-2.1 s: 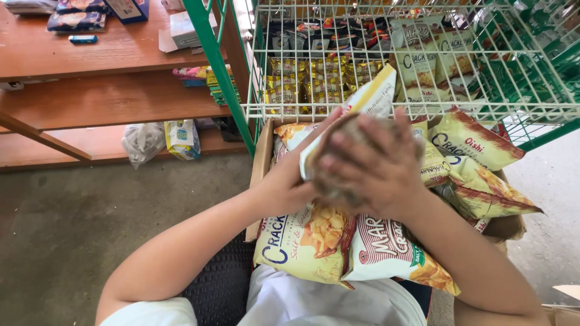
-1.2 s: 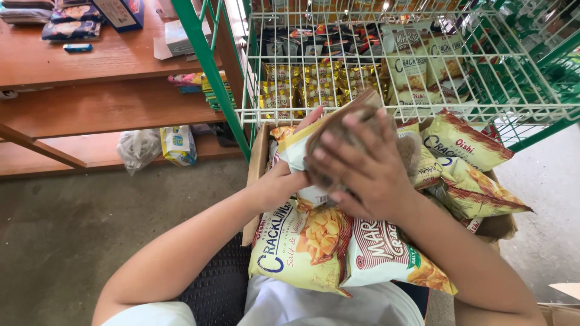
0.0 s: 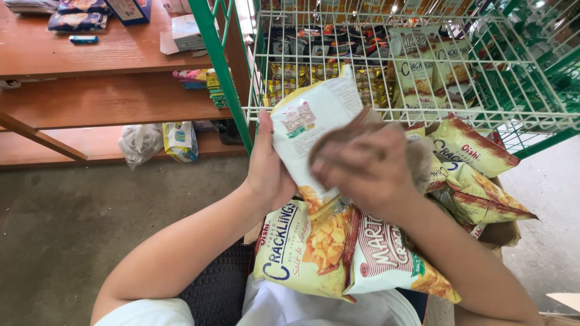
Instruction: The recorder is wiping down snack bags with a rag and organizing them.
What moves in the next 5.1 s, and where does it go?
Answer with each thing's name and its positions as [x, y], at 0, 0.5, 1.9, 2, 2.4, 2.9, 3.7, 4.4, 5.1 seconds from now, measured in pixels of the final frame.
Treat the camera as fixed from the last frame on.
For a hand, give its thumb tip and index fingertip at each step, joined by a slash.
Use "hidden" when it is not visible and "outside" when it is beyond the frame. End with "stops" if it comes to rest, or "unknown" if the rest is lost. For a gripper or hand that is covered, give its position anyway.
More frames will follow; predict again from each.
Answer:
brown rag: [372, 149] [373, 149] [378, 154] [383, 152] [359, 158] [369, 158] [386, 154] [397, 157] [408, 160]
white Marty's Cracklin' bag: [317, 131] [310, 128] [299, 126] [301, 124] [298, 107] [299, 118] [328, 147] [346, 165] [356, 173]
left hand: [260, 113]/[311, 105] [254, 118]/[289, 108] [236, 102]/[274, 96] [234, 103]/[271, 96] [223, 124]/[256, 97] [232, 112]/[263, 95] [271, 135]/[312, 118] [304, 165]/[340, 148] [319, 187]/[356, 165]
right hand: [327, 172]/[317, 164] [334, 184]/[324, 180] [368, 159]/[369, 106] [373, 154]/[374, 106] [353, 165]/[367, 105] [358, 155]/[363, 140] [405, 122]/[387, 108] [403, 124]/[391, 101] [414, 142]/[406, 111]

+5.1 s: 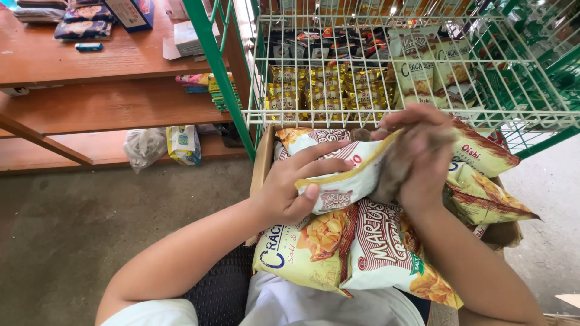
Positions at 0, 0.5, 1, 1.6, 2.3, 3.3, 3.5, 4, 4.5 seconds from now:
brown rag: [399, 158] [405, 146] [409, 144] [356, 200] stops
white Marty's Cracklin' bag: [349, 172] [344, 169] [335, 168] [313, 123] [339, 149] [359, 148] [347, 148] [336, 127] [342, 116]
left hand: [313, 187]/[350, 165] [309, 179]/[339, 156] [296, 180]/[323, 156] [317, 150]/[311, 122] [329, 178]/[294, 97] [330, 172]/[316, 115] [320, 168]/[305, 123] [301, 151]/[290, 113] [290, 145]/[295, 104]
right hand: [406, 140]/[398, 110] [420, 110]/[420, 97] [424, 106]/[437, 93] [363, 189]/[352, 126] [382, 147]/[365, 122] [417, 121]/[420, 119] [407, 125]/[405, 119] [392, 151]/[383, 121] [426, 120]/[412, 102]

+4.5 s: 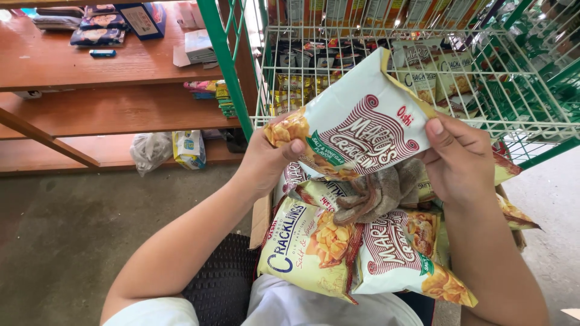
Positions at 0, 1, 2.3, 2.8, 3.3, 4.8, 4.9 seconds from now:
brown rag: [381, 192] [381, 192] [381, 192] [381, 192] [381, 192] [448, 115] [410, 113]
white Marty's Cracklin' bag: [353, 122] outside outside outside outside [289, 11] [289, 11]
white Marty's Cracklin' bag: [297, 174] [297, 174] [297, 174] [297, 174] [297, 174] [357, 145] [357, 155]
left hand: [303, 149]/[307, 109] [317, 153]/[312, 113] [318, 149]/[313, 122] [319, 149]/[314, 121] [319, 149]/[314, 122] [329, 149]/[321, 120] [336, 158]/[324, 129]
right hand: [436, 128]/[422, 110] outside outside [310, 5]/outside [302, 19]/[285, 1] [474, 100]/[472, 58] [419, 138]/[413, 96]

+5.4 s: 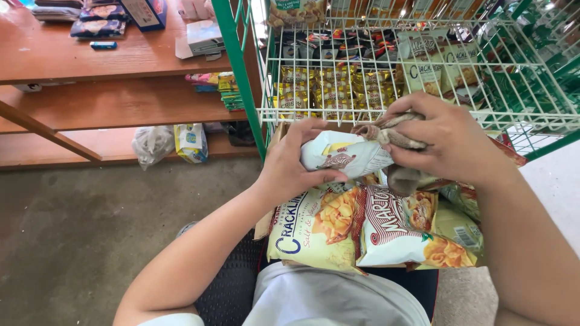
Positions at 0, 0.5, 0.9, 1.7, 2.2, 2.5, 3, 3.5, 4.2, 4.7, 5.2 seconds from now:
brown rag: [401, 145] [423, 143] [384, 148] [380, 154] [389, 152] [379, 148] [381, 162] [370, 167] [378, 154] [374, 153] [388, 155]
white Marty's Cracklin' bag: [344, 154] [340, 153] [334, 158] [333, 150] [338, 153] [335, 146] [335, 146] [339, 145] [342, 144] [336, 143] [340, 146]
left hand: [341, 180]/[323, 129] [338, 160]/[333, 158] [345, 163]/[340, 162] [351, 176]/[352, 153] [346, 168]/[349, 163] [346, 161]/[344, 159] [347, 164]/[338, 169] [343, 171]/[339, 177] [339, 161]/[345, 165] [344, 165]/[351, 150] [320, 141]/[329, 143]
right hand: [392, 149]/[398, 144] [451, 164]/[427, 139] [370, 159]/[383, 152] [369, 167]/[372, 151] [379, 161]/[386, 151] [361, 185]/[353, 163] [393, 180]/[407, 130] [365, 179]/[362, 158] [373, 168]/[371, 145] [368, 171]/[370, 152] [388, 157]/[396, 138]

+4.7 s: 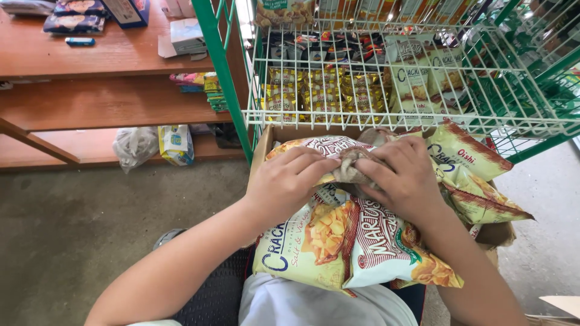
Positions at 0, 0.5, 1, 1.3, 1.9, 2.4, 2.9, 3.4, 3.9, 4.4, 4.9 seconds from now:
brown rag: [361, 163] [374, 164] [379, 164] [370, 158] [407, 160] [379, 164] [377, 195] [353, 193] [363, 188] [389, 139] [385, 149]
white Marty's Cracklin' bag: [322, 154] [326, 157] [331, 157] [327, 157] [342, 157] [326, 161] [337, 138] [338, 120] [332, 121] [341, 145] [352, 139]
left hand: [330, 176]/[337, 162] [306, 152]/[315, 154] [310, 153]/[311, 154] [320, 163]/[324, 164] [313, 158]/[317, 161] [309, 147]/[315, 146] [332, 157]/[349, 152] [273, 143]/[315, 124] [298, 144]/[328, 142] [331, 177]/[344, 167] [337, 202]/[353, 190]
right hand: [354, 181]/[356, 163] [375, 166]/[382, 147] [377, 166]/[385, 125] [363, 166]/[372, 151] [440, 148]/[422, 125] [368, 162]/[375, 152] [362, 193]/[361, 202] [338, 196]/[336, 201] [348, 212]/[347, 184] [386, 156]/[375, 119] [381, 161]/[379, 126]

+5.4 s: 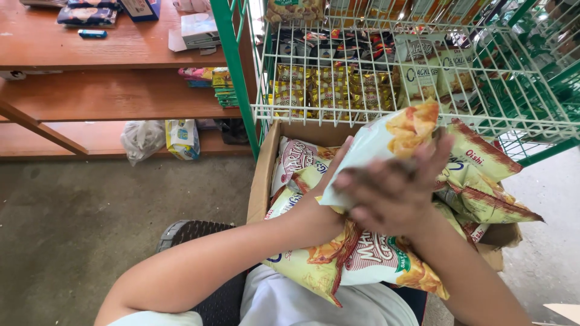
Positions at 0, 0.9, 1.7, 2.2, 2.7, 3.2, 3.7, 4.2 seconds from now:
brown rag: [394, 177] [428, 163] [388, 182] [431, 165] [436, 172] [392, 181] [384, 172] [388, 160]
white Marty's Cracklin' bag: [385, 152] [392, 155] [355, 156] [466, 103] [524, 96] [361, 138] [350, 150] [351, 139]
yellow Oishi Cracklings bag: [310, 255] [310, 255] [310, 255] [310, 255] [320, 168] [315, 162] hidden hidden
left hand: [342, 212]/[357, 149] [341, 208]/[365, 152] [357, 195]/[341, 143] [312, 296]/[337, 201] [339, 178]/[325, 121] [337, 159]/[306, 145] [351, 174]/[354, 137] [331, 162]/[348, 124]
right hand: [359, 203]/[342, 165] [462, 131]/[426, 106] [386, 169]/[392, 155] [520, 156]/[544, 148] [560, 200]/outside [401, 164]/[419, 155] [377, 160]/[373, 151] [392, 153]/[381, 118]

